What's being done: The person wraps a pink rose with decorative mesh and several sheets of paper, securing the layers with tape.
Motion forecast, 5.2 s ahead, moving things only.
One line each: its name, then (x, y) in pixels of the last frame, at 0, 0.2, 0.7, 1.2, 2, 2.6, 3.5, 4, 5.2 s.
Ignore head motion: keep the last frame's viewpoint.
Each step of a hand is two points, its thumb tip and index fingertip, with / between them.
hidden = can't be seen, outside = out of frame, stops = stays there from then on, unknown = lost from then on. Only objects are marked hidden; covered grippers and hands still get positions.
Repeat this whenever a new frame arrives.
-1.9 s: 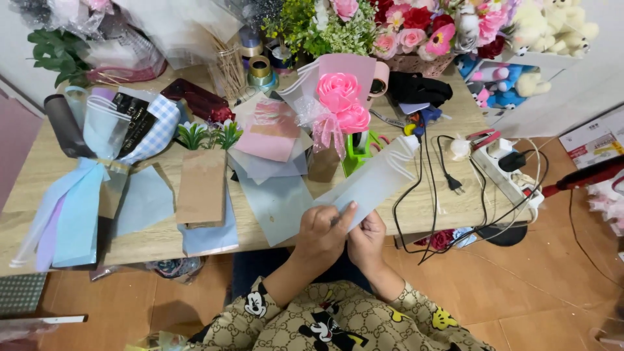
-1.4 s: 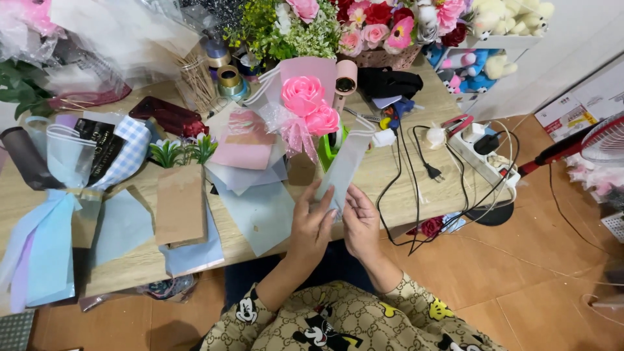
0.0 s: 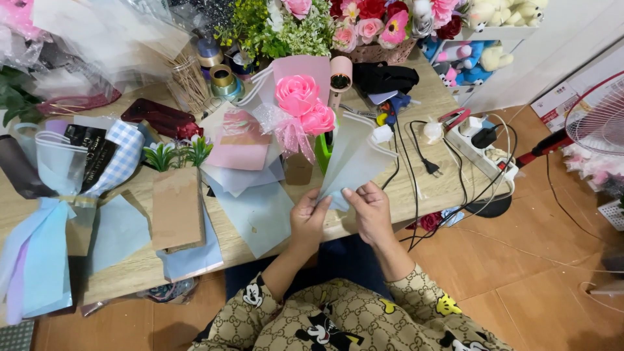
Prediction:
pink rose bouquet on cardboard base: (300, 110) (300, 110) (299, 113) (299, 121) (304, 115) (306, 127) (306, 131) (305, 133) (348, 151)
frosted blue wrapping sheet with white stripes: (355, 158) (360, 162) (377, 108) (366, 89) (356, 88) (359, 89) (359, 98) (358, 98) (393, 110)
left hand: (329, 198)/(329, 188) (335, 198)/(333, 188) (312, 160)/(276, 136) (324, 171)/(305, 150) (324, 164)/(299, 158) (315, 172)/(310, 162) (317, 170)/(311, 160) (316, 169)/(312, 164) (357, 204)/(329, 159)
right hand: (347, 192)/(352, 183) (350, 187)/(353, 181) (362, 135)/(364, 127) (343, 127)/(345, 113) (327, 134)/(327, 120) (323, 141)/(317, 130) (327, 152)/(334, 132) (322, 167)/(338, 125) (352, 187)/(355, 177)

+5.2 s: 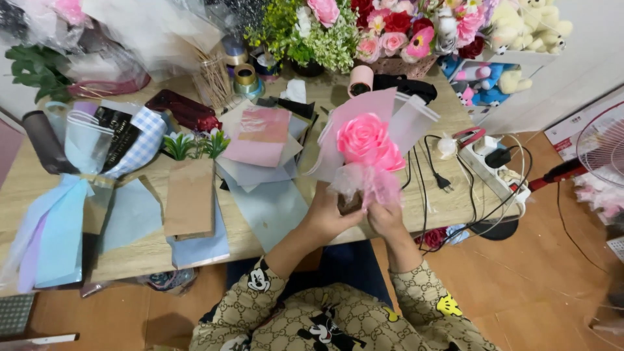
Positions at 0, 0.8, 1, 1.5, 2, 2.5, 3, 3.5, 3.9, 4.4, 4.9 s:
pink rose bouquet on cardboard base: (365, 158) (487, 130) (454, 138) (321, 173) (347, 159) (382, 130) (409, 124) (407, 127) (414, 123) (407, 121) (378, 141)
frosted blue wrapping sheet with white stripes: (411, 122) (553, 102) (510, 102) (323, 130) (356, 118) (417, 92) (449, 83) (450, 86) (462, 86) (453, 86) (410, 96)
green tape dispenser: hidden (344, 142) (344, 145) (321, 141) stops
cardboard block with green sprigs: (190, 193) (190, 193) (190, 193) (190, 193) (190, 193) (189, 182) (187, 172) (207, 179) (178, 180) (175, 188) (175, 188)
light blue paper sheet: (273, 213) (273, 213) (273, 213) (273, 213) (273, 213) (273, 213) (273, 213) (273, 213) (273, 213) (280, 186) (271, 176)
left hand: (367, 211)/(344, 164) (356, 179)/(332, 144) (353, 179)/(335, 144) (365, 238)/(351, 240) (225, 154)/(198, 140) (212, 211)/(167, 184) (205, 226)/(154, 172) (227, 220)/(183, 180) (215, 195)/(184, 168) (273, 204)/(267, 181) (297, 214)/(291, 208)
right hand: (363, 194)/(368, 185) (466, 167)/(483, 143) (442, 174)/(450, 147) (352, 188)/(340, 151) (374, 182)/(367, 147) (393, 159)/(401, 124) (415, 154)/(429, 118) (408, 158)/(427, 122) (414, 157)/(425, 127) (406, 159)/(418, 127) (394, 170)/(403, 134)

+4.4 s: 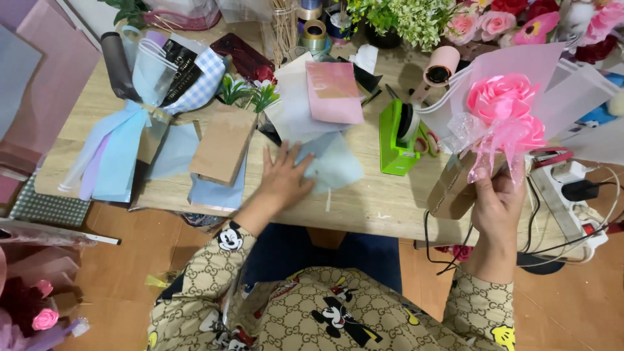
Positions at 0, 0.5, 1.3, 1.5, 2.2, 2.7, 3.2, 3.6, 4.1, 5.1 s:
pink rose bouquet on cardboard base: (495, 127) (449, 140) (378, 178) (378, 176) (369, 166) (372, 185) stops
frosted blue wrapping sheet with white stripes: (573, 98) (507, 97) hidden hidden (369, 139) (400, 182) (398, 183) (394, 182) (400, 184) (408, 182)
light blue paper sheet: (330, 164) (324, 151) stops
left hand: (315, 178)/(314, 153) (338, 195)/(333, 187) (401, 177)/(401, 163) (402, 169)/(403, 157) (410, 167)/(405, 173) (388, 175)/(384, 183) (380, 174)/(378, 181) (371, 174)/(372, 179) (404, 187)/(376, 181) (387, 195)/(411, 175)
right hand: (479, 169)/(506, 136) (458, 177)/(482, 140) (399, 189)/(399, 172) (393, 191)/(403, 171) (397, 197)/(413, 171) (395, 206)/(406, 166) (401, 210)/(412, 169) (400, 211)/(410, 170) (401, 204)/(402, 177) (411, 201)/(412, 175)

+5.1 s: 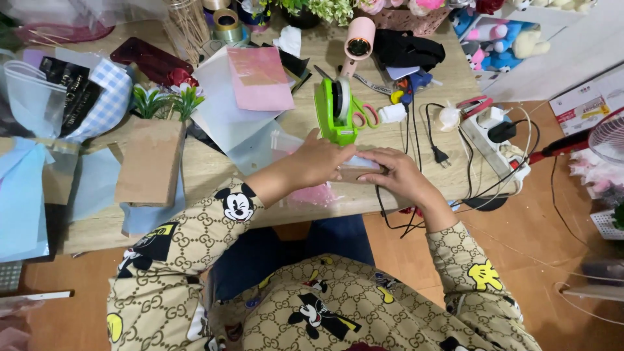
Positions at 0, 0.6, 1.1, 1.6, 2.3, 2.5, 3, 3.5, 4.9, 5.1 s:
pink rose bouquet on cardboard base: (322, 172) (327, 170) (327, 169) (341, 168) (341, 166) (341, 165) (324, 168) (323, 172) stops
frosted blue wrapping sheet with white stripes: (353, 161) (349, 156) (353, 152) (352, 149) (355, 145) (355, 146) (338, 159) (328, 167) (323, 166) (324, 171)
left hand: (336, 178)/(355, 154) (336, 169)/(345, 157) (339, 167)/(348, 155) (344, 164)/(347, 152) (344, 164)/(349, 151) (342, 165)/(348, 152) (338, 168)/(341, 171) (346, 179)/(344, 181) (347, 192)/(344, 197) (347, 195)/(346, 201)
right hand: (359, 180)/(355, 154) (367, 127)/(367, 126) (353, 118)/(365, 125) (371, 170)/(377, 177) (360, 174)/(362, 175) (356, 181)/(357, 172) (391, 156)/(389, 161) (346, 138)/(351, 146) (350, 155)/(352, 158) (348, 162)/(354, 153)

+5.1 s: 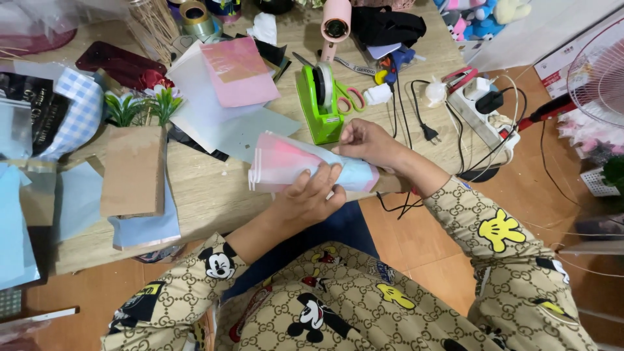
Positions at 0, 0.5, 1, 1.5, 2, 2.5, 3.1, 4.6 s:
pink rose bouquet on cardboard base: (312, 168) (306, 157) (326, 100) (327, 98) (333, 104) (329, 99) (325, 75) (316, 68)
frosted blue wrapping sheet with white stripes: (310, 163) (331, 162) (337, 35) (362, 40) (388, 46) (388, 53) (373, 36) (368, 29)
left hand: (335, 186)/(335, 192) (321, 166)/(328, 161) (309, 184)/(253, 179) (319, 143)/(312, 143) (308, 145)/(309, 142) (312, 145)/(299, 132) (301, 122)/(300, 103) (192, 139)/(166, 126)
right hand: (335, 151)/(340, 141) (339, 189)/(337, 153) (342, 142)/(342, 130) (331, 144)/(332, 137) (324, 156)/(327, 137) (313, 144)/(315, 134) (325, 121)/(330, 98) (330, 128)/(372, 95)

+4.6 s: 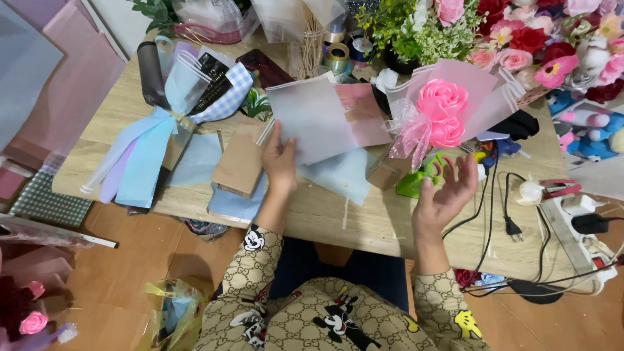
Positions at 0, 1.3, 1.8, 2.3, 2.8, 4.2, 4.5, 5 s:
frosted lavender wrapping sheet with white stripes: (312, 119) (325, 180) (329, 178) (331, 162) (339, 158) (342, 159) (345, 153) (330, 142)
left hand: (292, 140)/(277, 123) (307, 186)/(264, 151) (300, 166)/(281, 140) (339, 195)/(302, 166) (343, 187)/(307, 156) (347, 184)/(348, 174) (353, 188)/(345, 167) (338, 169)/(338, 159)
right hand: (424, 174)/(476, 160) (356, 205)/(372, 170) (368, 203)/(380, 192) (357, 204)/(368, 190) (343, 212)/(350, 197) (349, 203)/(352, 175) (359, 192)/(358, 180) (422, 180)/(447, 170)

